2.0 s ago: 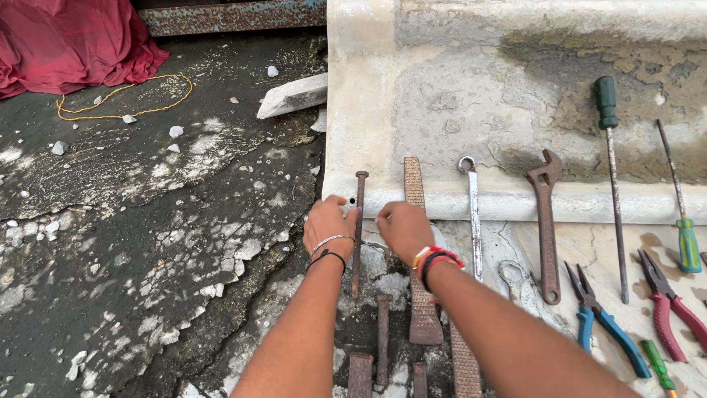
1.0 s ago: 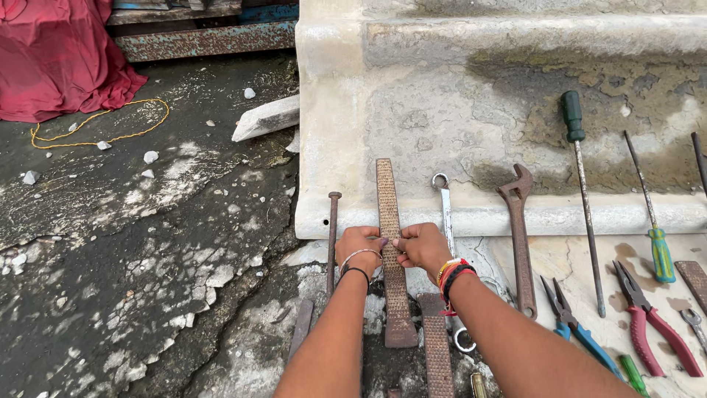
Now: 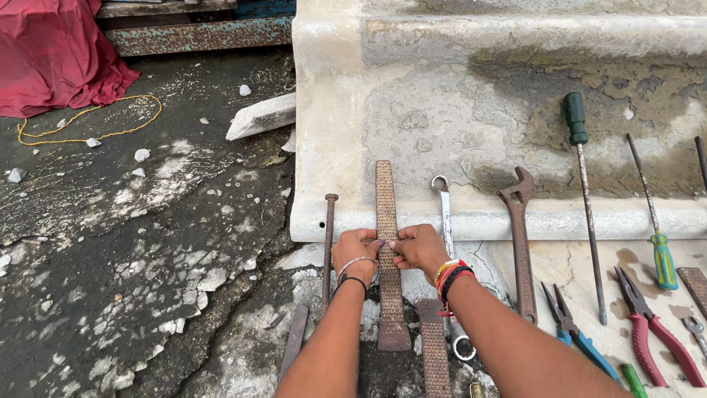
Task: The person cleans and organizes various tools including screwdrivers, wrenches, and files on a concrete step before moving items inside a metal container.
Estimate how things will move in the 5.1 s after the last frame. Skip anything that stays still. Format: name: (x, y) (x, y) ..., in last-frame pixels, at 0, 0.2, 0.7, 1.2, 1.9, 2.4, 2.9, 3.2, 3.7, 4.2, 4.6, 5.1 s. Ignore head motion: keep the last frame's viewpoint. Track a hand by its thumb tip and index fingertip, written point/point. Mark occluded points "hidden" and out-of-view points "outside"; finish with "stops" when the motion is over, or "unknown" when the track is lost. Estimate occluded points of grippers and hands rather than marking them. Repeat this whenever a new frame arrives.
long rusty flat file: (389, 256) (389, 256) (388, 254) (392, 254) (404, 244) stops
silver double ring wrench: (450, 245) (450, 245) (450, 245) (450, 245) (450, 245) (450, 264) (451, 263) (452, 262) (453, 260) (462, 265) (458, 256) (458, 256)
left hand: (380, 243)/(376, 236) (379, 243)/(375, 236) (380, 240)/(374, 237) (382, 246)/(374, 244) (425, 245)/(415, 237) (447, 250)/(436, 250) (449, 253)/(440, 253) (451, 253)/(444, 254) (454, 253)/(445, 252) (463, 252)/(448, 245) (509, 244)/(498, 248) (511, 227)/(498, 248)
right hand: (392, 245)/(392, 244) (392, 245)/(394, 243) (392, 242)/(394, 241) (392, 251)/(403, 234) (445, 238)/(445, 226) (452, 265)/(451, 263) (451, 265)/(449, 264) (453, 265)/(453, 263) (455, 263)/(455, 261) (489, 254)/(488, 248) (520, 259)/(533, 249) (514, 257)/(522, 254)

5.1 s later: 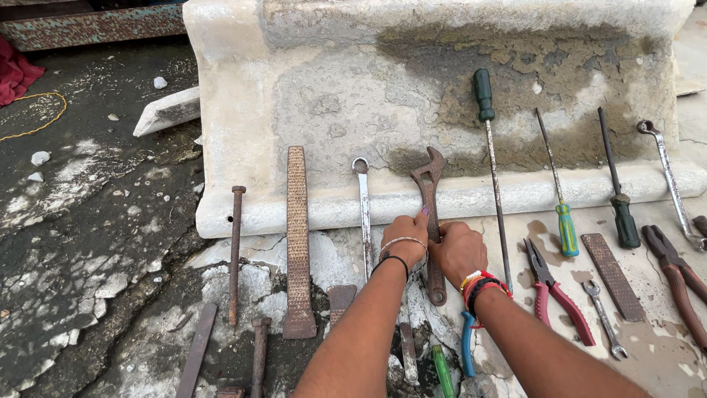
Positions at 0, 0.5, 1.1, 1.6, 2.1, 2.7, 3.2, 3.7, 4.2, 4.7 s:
left hand: (424, 208)/(418, 230) (426, 211)/(417, 231) (410, 257)/(399, 224) (343, 268)/(336, 222) (314, 275)/(302, 239) (315, 276)/(304, 239) (312, 277)/(301, 239) (332, 264)/(325, 224) (370, 238)/(349, 180) (330, 247)/(312, 180)
right hand: (426, 238)/(437, 234) (427, 239)/(436, 231) (428, 261)/(438, 233) (391, 268)/(395, 244) (328, 307)/(352, 289) (321, 312)/(344, 290) (316, 303)/(342, 285) (362, 262)/(378, 246) (398, 223)/(412, 199) (361, 232)/(378, 198)

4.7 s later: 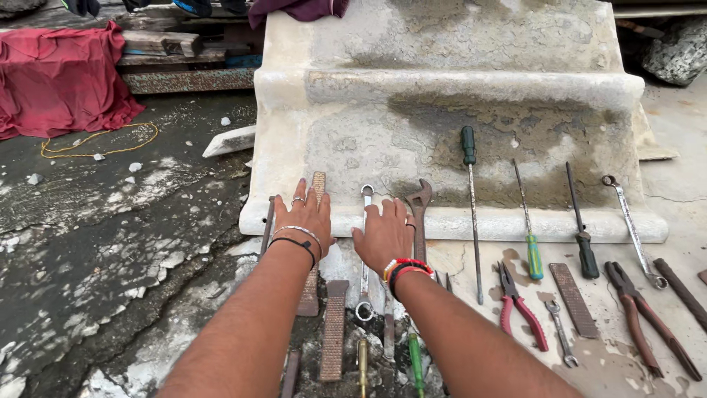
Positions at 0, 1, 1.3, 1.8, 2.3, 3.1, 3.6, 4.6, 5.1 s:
left hand: (332, 240)/(324, 193) (419, 259)/(410, 214) (441, 279)/(438, 243) (438, 317)/(428, 274) (461, 375)/(453, 330) (705, 347)/outside outside outside outside
right hand: (355, 231)/(370, 209) (454, 251)/(454, 239) (489, 303)/(484, 291) (505, 337)/(494, 316) outside/(503, 370) outside outside outside outside

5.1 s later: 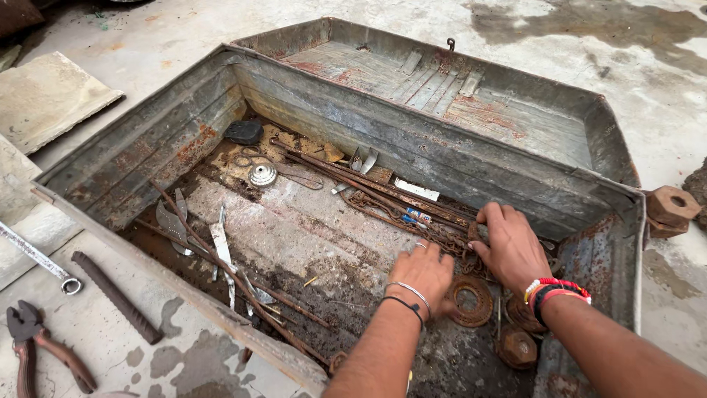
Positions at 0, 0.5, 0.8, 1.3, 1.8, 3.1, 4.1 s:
small rusty metal ring: (476, 234) (464, 268) (457, 283) (473, 281) (490, 280) (490, 280) hidden
left hand: (450, 313)/(439, 265) (454, 314)/(435, 258) (439, 299)/(428, 254) (353, 253)/(352, 230) (235, 241)/(225, 219) (332, 193)/(323, 161) (319, 196)/(317, 158)
right hand: (472, 244)/(484, 216) (461, 277)/(468, 251) (458, 305)/(452, 265) (382, 268)/(384, 245) (217, 282)/(231, 267) (350, 197)/(366, 162) (324, 195)/(327, 155)

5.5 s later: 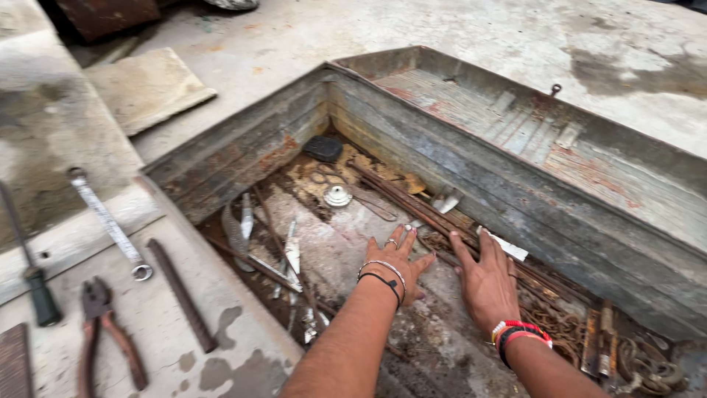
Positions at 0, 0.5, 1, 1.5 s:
left hand: (420, 298)/(430, 252) (412, 272)/(412, 220) (174, 259)/(167, 185) outside
right hand: (457, 268)/(454, 231) (415, 215)/(428, 189) (173, 191)/(168, 148) outside

